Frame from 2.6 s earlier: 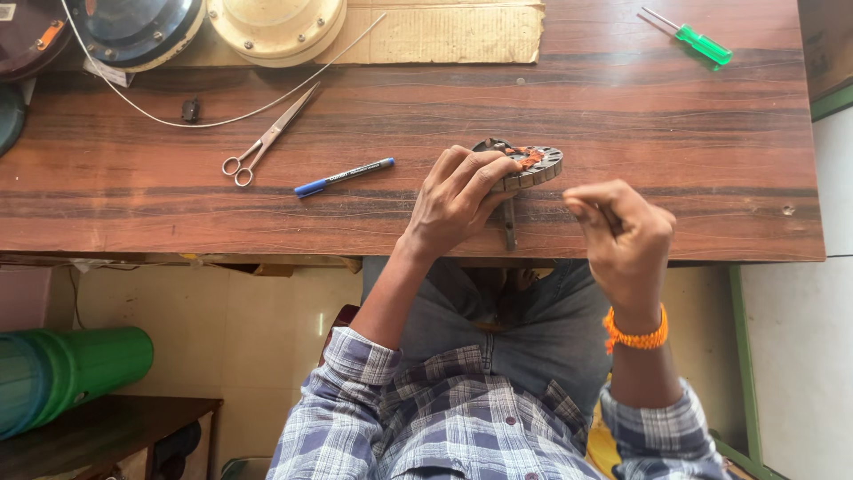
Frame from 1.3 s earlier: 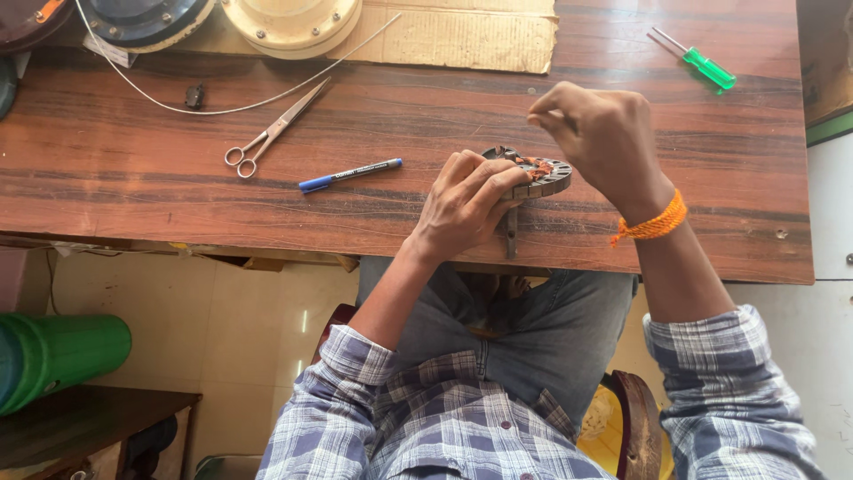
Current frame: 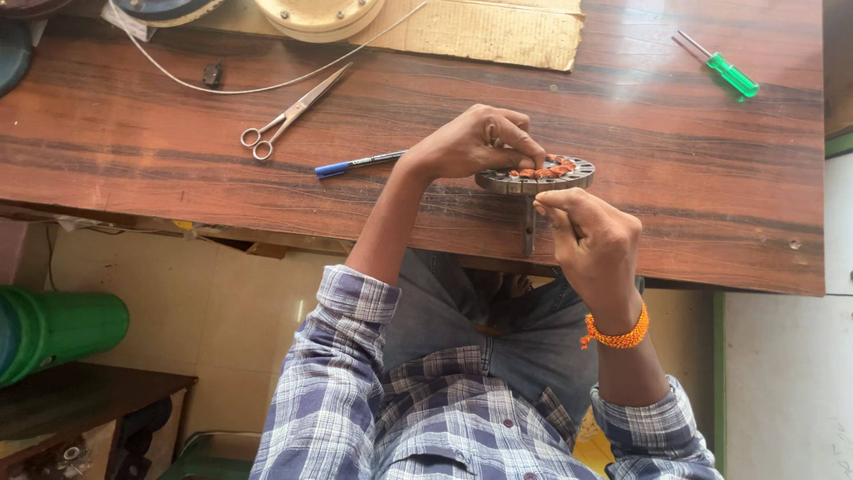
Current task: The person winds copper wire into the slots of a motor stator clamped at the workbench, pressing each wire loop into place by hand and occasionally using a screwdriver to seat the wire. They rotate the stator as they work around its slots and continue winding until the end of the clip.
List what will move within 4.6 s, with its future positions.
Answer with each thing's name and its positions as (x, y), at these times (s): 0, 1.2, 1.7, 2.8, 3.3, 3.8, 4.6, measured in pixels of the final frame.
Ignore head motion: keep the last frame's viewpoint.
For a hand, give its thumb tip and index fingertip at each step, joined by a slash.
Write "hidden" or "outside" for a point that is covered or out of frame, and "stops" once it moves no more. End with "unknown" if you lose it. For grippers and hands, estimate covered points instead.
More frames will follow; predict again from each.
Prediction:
thin copper wire strand: (536, 192) (558, 213) (572, 147) (537, 197) (535, 219) (555, 251) (583, 163)
left hand: (529, 168)/(547, 156) (525, 203)/(539, 172) (549, 209)/(549, 164) (531, 169)/(544, 167) (538, 157)/(541, 162) (535, 209)/(549, 172) (532, 201)/(546, 176)
right hand: (545, 201)/(544, 196) (571, 208)/(580, 205) (578, 140)/(587, 141) (548, 217)/(545, 207) (544, 240)/(536, 231) (569, 262)/(569, 253) (592, 163)/(601, 168)

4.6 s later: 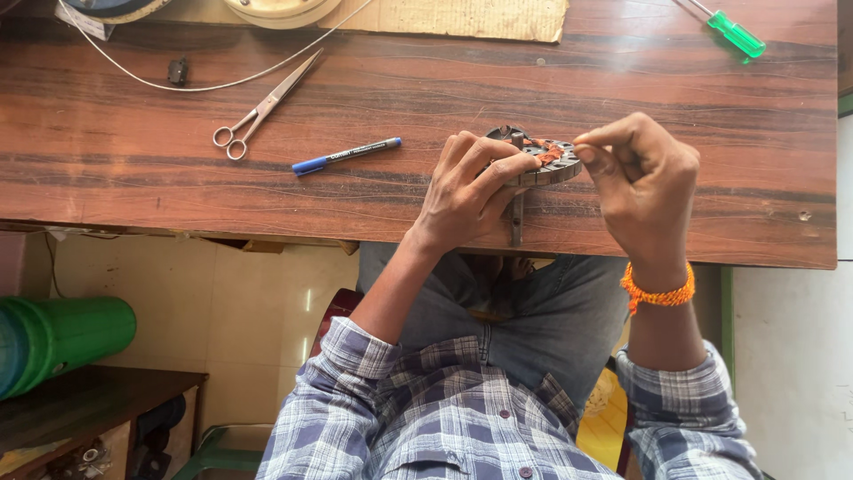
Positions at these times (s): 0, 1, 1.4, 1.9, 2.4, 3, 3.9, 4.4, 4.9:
thin copper wire strand: (569, 144) (529, 102) (541, 136) (526, 192) (579, 191) (540, 118) (523, 181) (524, 186) (526, 194)
left hand: (521, 185)/(532, 160) (536, 131)/(540, 132) (521, 147)/(529, 143) (528, 141)/(538, 125) (517, 182)/(525, 150) (536, 188)/(527, 142) (518, 149)/(524, 153) (518, 142)/(528, 154) (525, 137)/(534, 144)
right hand: (579, 143)/(588, 148) (535, 87)/(547, 83) (554, 123)/(559, 121) (523, 215)/(525, 210) (601, 195)/(612, 202) (553, 105)/(557, 109) (534, 187)/(540, 182) (528, 209)/(521, 202) (532, 221)/(523, 212)

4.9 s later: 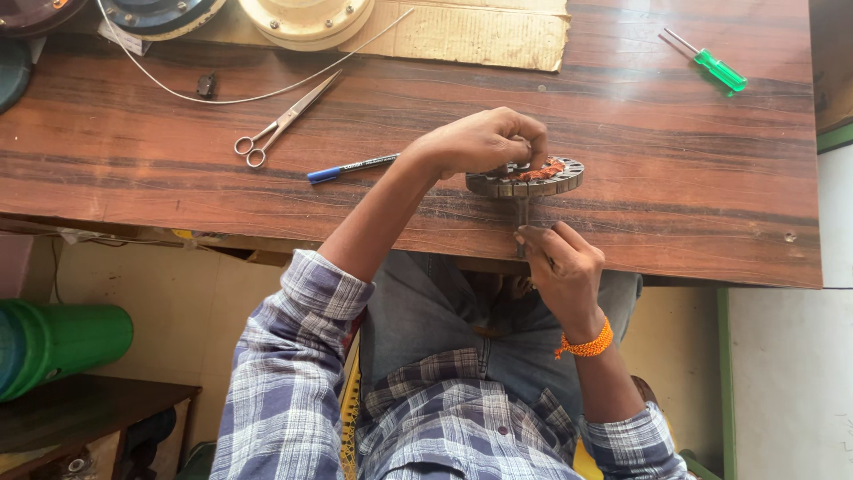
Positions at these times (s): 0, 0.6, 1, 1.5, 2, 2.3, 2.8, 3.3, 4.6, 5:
thin copper wire strand: (526, 211) (548, 243) (584, 209) (591, 171) (598, 187) (594, 199) (581, 142) (530, 114) (573, 215) (567, 193)
left hand: (527, 157)/(535, 164) (528, 200)/(539, 165) (524, 198)/(531, 168) (529, 202)/(534, 170) (530, 202)/(536, 170) (529, 202)/(535, 171) (529, 202)/(533, 170) (542, 154)/(538, 127) (538, 201)/(544, 167) (535, 205)/(539, 170)
right hand: (532, 237)/(524, 228) (564, 251)/(559, 244) (600, 206)/(612, 210) (602, 164)/(613, 172) (608, 183)/(623, 189) (607, 196)/(620, 196) (588, 136)/(599, 139) (532, 106)/(545, 104) (588, 217)/(592, 217) (577, 186)/(586, 187)

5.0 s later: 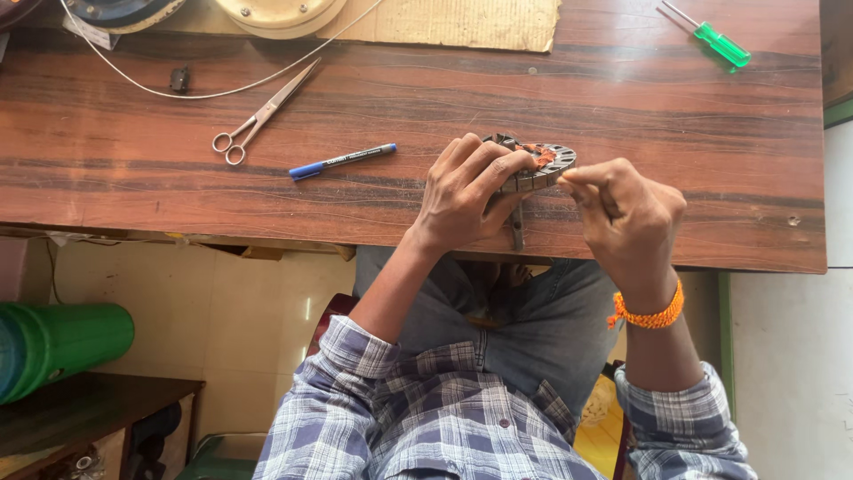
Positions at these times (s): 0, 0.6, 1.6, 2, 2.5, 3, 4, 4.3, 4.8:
thin copper wire strand: (557, 180) (525, 135) (523, 215) (565, 202) (553, 140) (529, 132) (521, 218) hidden hidden
left hand: (526, 193)/(528, 157) (541, 144)/(536, 139) (535, 202)/(537, 153) (509, 189)/(516, 151) (515, 190)/(519, 147) (535, 144)/(541, 138) (510, 144)/(518, 144) (608, 394)/(643, 380) (631, 410)/(653, 396)
right hand: (568, 173)/(577, 174) (529, 126)/(543, 119) (534, 232)/(527, 229) (579, 203)/(592, 206) (565, 129)/(574, 133) (533, 118)/(543, 117) (536, 235)/(539, 237) (616, 253)/(613, 258) (577, 257)/(567, 263)

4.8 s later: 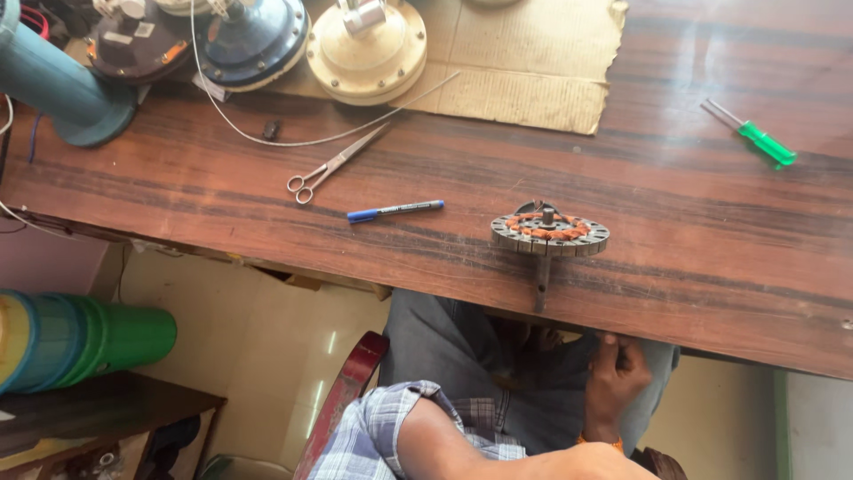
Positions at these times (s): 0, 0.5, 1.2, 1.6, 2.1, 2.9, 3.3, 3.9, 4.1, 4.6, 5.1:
green-handled screwdriver: (754, 135) (754, 135) (754, 135) (776, 241) (651, 322) (589, 308) (586, 320) (581, 318) (614, 300) (579, 318) (627, 253)
right hand: (611, 333)/(601, 337) (553, 337)/(559, 323) (772, 165)/(803, 140) (814, 249)/(818, 243) (663, 331)/(703, 319) (585, 295)/(613, 296) (577, 296)/(589, 294) (567, 296)/(575, 290) (603, 286)/(618, 276) (572, 302)/(591, 294) (638, 272)/(670, 258)

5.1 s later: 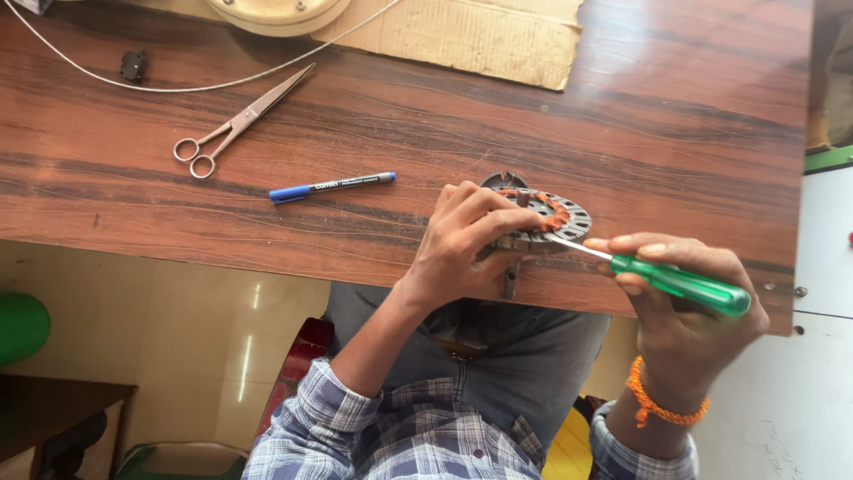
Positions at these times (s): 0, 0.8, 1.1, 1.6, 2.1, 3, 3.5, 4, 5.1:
green-handled screwdriver: (646, 272) (646, 244) (631, 273) (619, 286) (617, 283) (711, 171) (578, 175) (571, 176) (621, 194)
left hand: (528, 257)/(539, 218) (523, 256)/(542, 201) (524, 263)/(528, 182) (521, 265)/(517, 184) (523, 266)/(497, 192) (496, 267)/(448, 172) (522, 285)/(497, 261) (498, 272)/(446, 218) (496, 283)/(447, 207)
right hand: (623, 266)/(654, 249) (622, 244)/(647, 220) (604, 267)/(633, 244) (582, 281)/(608, 255) (584, 282)/(601, 256) (698, 185)/(688, 177) (576, 172)/(561, 178) (576, 166)/(563, 175) (633, 182)/(641, 185)

